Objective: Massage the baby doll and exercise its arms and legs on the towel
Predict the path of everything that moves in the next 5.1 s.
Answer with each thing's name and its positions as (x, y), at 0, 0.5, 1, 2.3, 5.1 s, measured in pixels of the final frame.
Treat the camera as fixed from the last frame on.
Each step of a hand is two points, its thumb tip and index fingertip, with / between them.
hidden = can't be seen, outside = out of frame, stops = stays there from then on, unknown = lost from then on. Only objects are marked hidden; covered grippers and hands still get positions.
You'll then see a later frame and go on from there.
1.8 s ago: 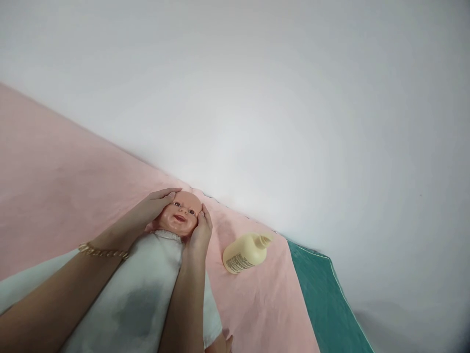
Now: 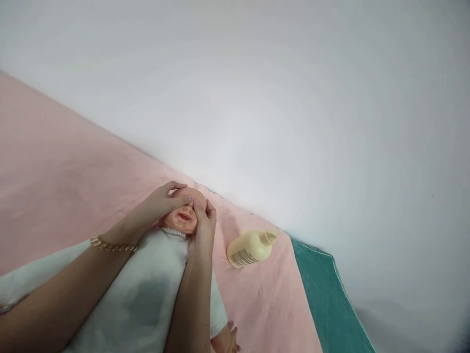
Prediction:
left hand: (192, 196)/(186, 186) (186, 185)/(189, 185) (194, 195)/(188, 187) (190, 194)/(187, 186) unknown

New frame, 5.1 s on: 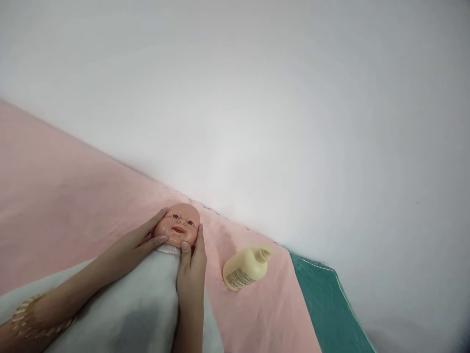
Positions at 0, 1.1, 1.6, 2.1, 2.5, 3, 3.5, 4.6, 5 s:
right hand: (188, 239)/(202, 224) (197, 234)/(200, 223) (177, 237)/(201, 223) (190, 236)/(201, 223) (195, 233)/(201, 223) (180, 237)/(201, 223) (193, 234)/(201, 223) (196, 234)/(201, 223) (179, 237)/(201, 223)

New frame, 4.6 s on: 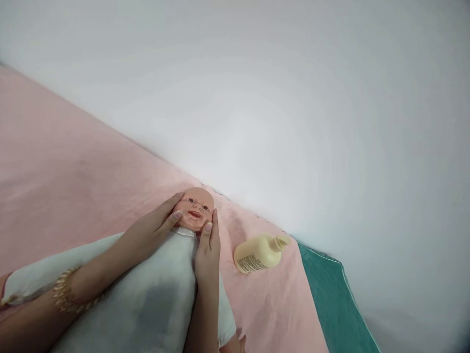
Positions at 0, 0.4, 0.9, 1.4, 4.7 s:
left hand: (180, 209)/(180, 193) (188, 219)/(181, 193) (179, 212)/(179, 192) (187, 218)/(180, 193) outside/(213, 279)
right hand: (211, 220)/(215, 209) (195, 221)/(215, 209) (208, 221)/(216, 208) (191, 222)/(216, 209) (219, 300)/(151, 254)

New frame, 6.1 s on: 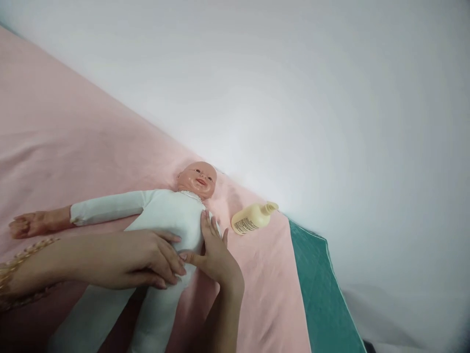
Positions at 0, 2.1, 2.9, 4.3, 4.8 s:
right hand: (181, 248)/(206, 211) (179, 267)/(206, 217) (134, 251)/(154, 211) (170, 268)/(203, 212) (127, 288)/(134, 235)

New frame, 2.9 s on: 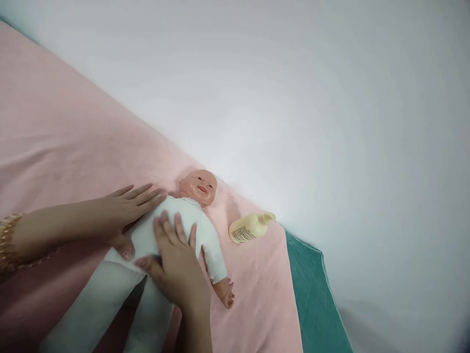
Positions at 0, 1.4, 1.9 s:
left hand: (136, 251)/(163, 196) (153, 251)/(177, 204) (136, 243)/(164, 200)
right hand: (136, 256)/(157, 216) (168, 275)/(202, 219) (129, 292)/(137, 239)

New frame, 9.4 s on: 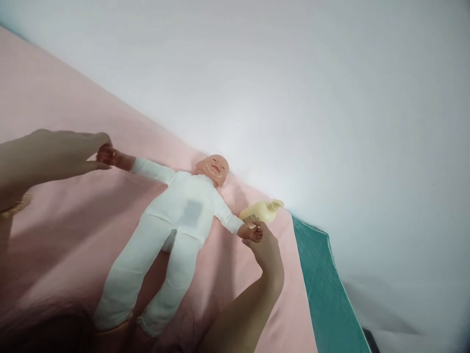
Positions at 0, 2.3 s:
right hand: (246, 236)/(246, 225) (242, 225)/(253, 200)

